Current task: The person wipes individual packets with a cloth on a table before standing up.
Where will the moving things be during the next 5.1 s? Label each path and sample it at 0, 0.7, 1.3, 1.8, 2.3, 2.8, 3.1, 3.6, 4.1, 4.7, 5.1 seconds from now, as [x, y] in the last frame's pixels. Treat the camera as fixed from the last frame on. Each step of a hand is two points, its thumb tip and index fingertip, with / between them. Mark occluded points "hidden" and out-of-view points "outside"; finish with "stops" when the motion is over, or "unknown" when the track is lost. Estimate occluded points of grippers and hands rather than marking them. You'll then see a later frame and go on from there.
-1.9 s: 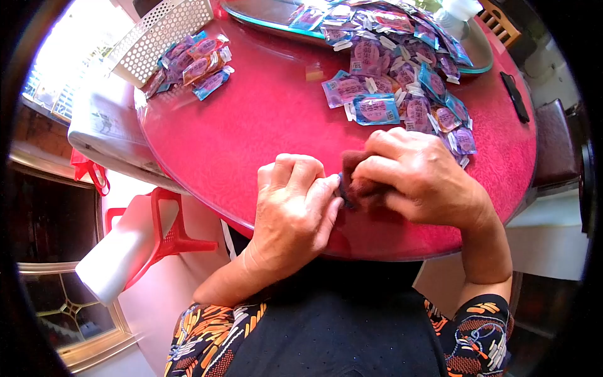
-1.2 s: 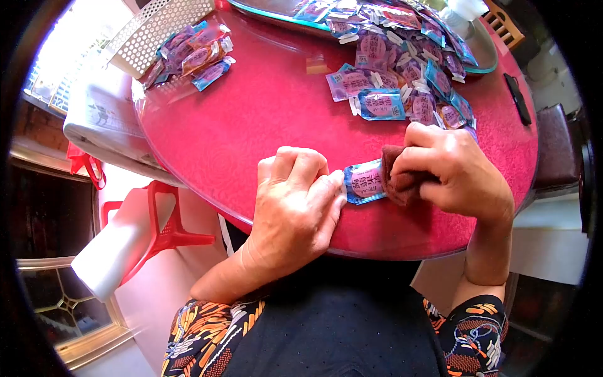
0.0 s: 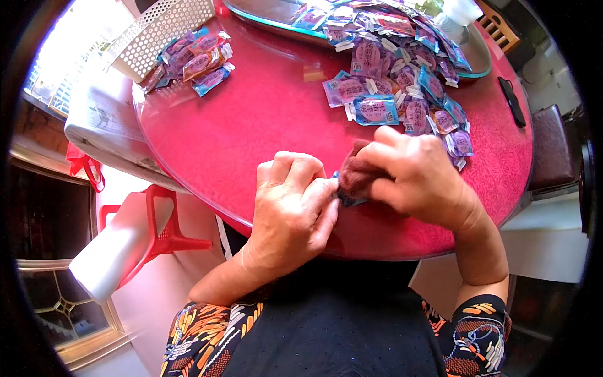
brown cloth: [358, 173] [401, 174] [390, 154] [391, 156] [394, 151] [374, 167] [366, 158] [349, 177] [352, 171] [376, 157] [380, 187]
blue and pink packet: [347, 192] [360, 185] [363, 180] [364, 178] [363, 178] [348, 187] [352, 186] hidden hidden [359, 182] [354, 182]
left hand: [329, 202]/[335, 185] [332, 202]/[336, 184] [332, 201]/[339, 181] [342, 203]/[348, 186] [333, 193]/[338, 185] [331, 192]/[336, 174] stops
right hand: [367, 180]/[362, 168] [406, 186]/[402, 177] [392, 167]/[393, 148] [390, 169]/[392, 150] [401, 162]/[401, 144] [380, 188]/[380, 167] [368, 173]/[364, 162] [352, 186]/[349, 169] [362, 185]/[353, 175] [387, 168]/[377, 155] [389, 198]/[388, 191]

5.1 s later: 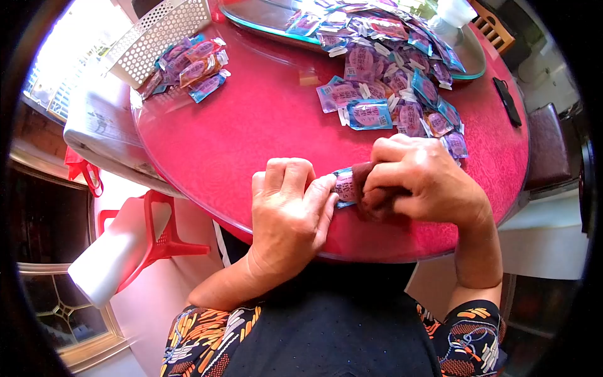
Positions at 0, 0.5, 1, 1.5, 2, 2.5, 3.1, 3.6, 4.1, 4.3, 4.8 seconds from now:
brown cloth: [373, 190] [367, 156] [376, 186] [377, 189] [371, 173] [363, 191] [353, 187] [350, 191] [364, 166] [363, 185] [389, 171]
blue and pink packet: [348, 187] [356, 192] [353, 198] [354, 202] [356, 200] [340, 200] hidden hidden hidden [365, 148] [363, 164]
left hand: [327, 198]/[330, 177] [331, 200]/[334, 174] [337, 208]/[341, 189] [337, 218]/[337, 200] [345, 224]/[339, 188] [335, 212]/[339, 182] [334, 214]/[338, 173] [337, 213]/[339, 150] [338, 217]/[340, 158] [338, 216]/[337, 167] [341, 219]/[339, 180]
right hand: [383, 202]/[381, 195] [374, 170]/[370, 153] [387, 200]/[379, 184] [388, 209]/[380, 188] [381, 190]/[375, 171] [378, 198]/[368, 187] [364, 201]/[357, 189] [358, 200]/[354, 189] [371, 176]/[365, 165] [373, 199]/[356, 180] [398, 191]/[383, 165]

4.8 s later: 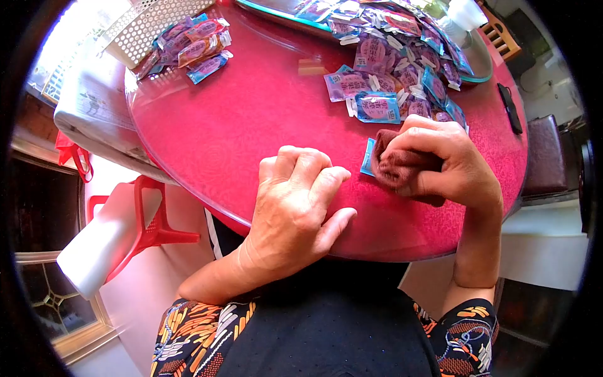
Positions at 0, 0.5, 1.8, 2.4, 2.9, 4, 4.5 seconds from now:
brown cloth: [398, 168] [373, 183] [358, 218] [372, 235] [354, 213] [383, 212] [385, 177]
blue and pink packet: [371, 158] [349, 191] [346, 191] [346, 190] [346, 189] [358, 204] [364, 204]
left hand: [345, 214]/[346, 173] [339, 204]/[347, 172] [323, 194]/[335, 184] [329, 200]/[341, 192] [322, 199]/[335, 187] [330, 210]/[340, 198] [336, 210]/[341, 194]
right hand: [405, 189]/[393, 160] [384, 204]/[373, 186] [366, 238]/[372, 223] [382, 251]/[387, 236] [355, 239]/[370, 221] [399, 227]/[389, 216] [394, 195]/[389, 178]

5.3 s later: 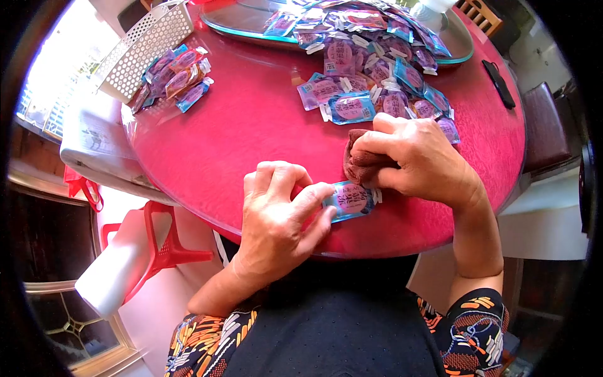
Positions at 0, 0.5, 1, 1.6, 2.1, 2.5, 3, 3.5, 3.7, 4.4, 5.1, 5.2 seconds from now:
brown cloth: [362, 160] [369, 163] [348, 149] [322, 167] [352, 156] [360, 156] [346, 168] [344, 174] [355, 162] [358, 163] [335, 168] [347, 158]
blue and pink packet: [350, 200] [339, 188] [348, 176] [348, 172] [347, 169] [343, 172] [335, 173] [331, 169] [335, 173] [333, 172] [311, 174] [315, 173]
left hand: [324, 211]/[327, 190] [318, 200]/[319, 178] [313, 195]/[314, 172] [311, 196]/[311, 171] [313, 194]/[315, 169] [307, 191]/[318, 164] [314, 194]/[319, 168] [315, 195]/[322, 168] [316, 194]/[323, 167] [314, 196]/[319, 162] [304, 197]/[309, 144] [304, 198]/[308, 142]
right hand: [369, 175]/[364, 156] [374, 179]/[369, 163] [351, 163]/[349, 147] [333, 183]/[323, 167] [362, 168]/[355, 160] [365, 159]/[355, 141] [356, 189]/[348, 169] [354, 185]/[347, 170] [367, 175]/[356, 164] [364, 177]/[359, 168] [349, 184]/[339, 167] [355, 174]/[347, 159]

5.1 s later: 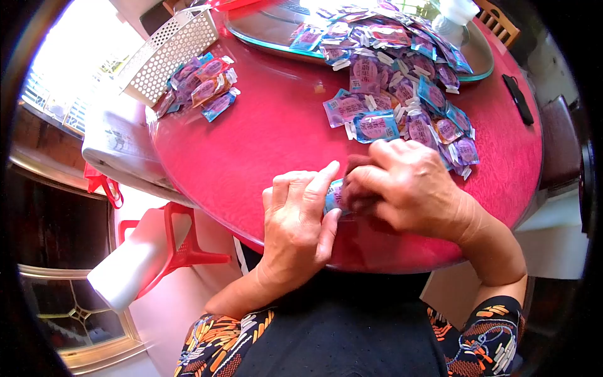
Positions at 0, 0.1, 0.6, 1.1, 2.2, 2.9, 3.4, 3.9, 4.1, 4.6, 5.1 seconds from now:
brown cloth: [358, 187] [369, 177] [345, 198] [372, 174] [380, 171] [382, 172] [379, 173] [381, 173] [370, 175] [342, 190] [359, 176]
blue and pink packet: [337, 197] [342, 197] [345, 195] [348, 194] [255, 136] [218, 89] [214, 86] stops
purple packet: [346, 108] [346, 108] [346, 108] [346, 108] [346, 108] [346, 108] [346, 108] [315, 148] [335, 192] [323, 193] [338, 194]
left hand: [327, 213]/[334, 163] [327, 213]/[333, 161] [327, 212]/[333, 160] [334, 213]/[339, 168] [250, 150]/[248, 140] [215, 109]/[210, 102] [301, 132]/[310, 101] [305, 191]/[302, 162] [324, 228]/[333, 206] stops
right hand: [370, 202]/[362, 185] [377, 193]/[369, 178] [355, 206]/[350, 191] [383, 182]/[379, 171] [379, 189]/[386, 173] [386, 189]/[386, 173] [384, 192]/[383, 171] [388, 187]/[386, 171] [373, 195]/[374, 179] [354, 202]/[348, 186] [366, 188]/[361, 176]

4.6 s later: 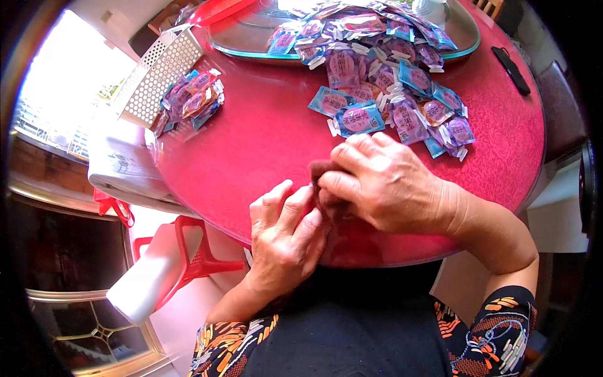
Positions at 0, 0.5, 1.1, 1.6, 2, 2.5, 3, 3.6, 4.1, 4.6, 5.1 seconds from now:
brown cloth: [328, 187] [345, 171] [342, 172] [342, 171] [342, 171] [327, 196] [334, 168] [329, 184] [339, 188] [367, 164] [356, 177]
purple packet: [314, 191] [328, 190] [329, 191] [332, 191] [331, 191] [332, 191] [333, 190] [321, 190] [328, 206] [344, 201] [339, 205]
left hand: [319, 226]/[325, 204] [322, 225]/[326, 204] [322, 225]/[326, 202] [322, 228]/[323, 213] [319, 229]/[323, 213] [318, 233]/[318, 216] [320, 234]/[321, 215] [321, 235]/[320, 215] [319, 230]/[325, 211] [322, 232]/[330, 218] [322, 233]/[326, 218]
right hand: [342, 197]/[334, 182] [353, 182]/[347, 171] [351, 185]/[345, 168] [352, 185]/[349, 170] [353, 183]/[348, 167] [338, 210]/[333, 197] [348, 184]/[336, 163] [344, 199]/[327, 180] [352, 204]/[344, 186] [376, 175]/[370, 170] [363, 190]/[356, 178]

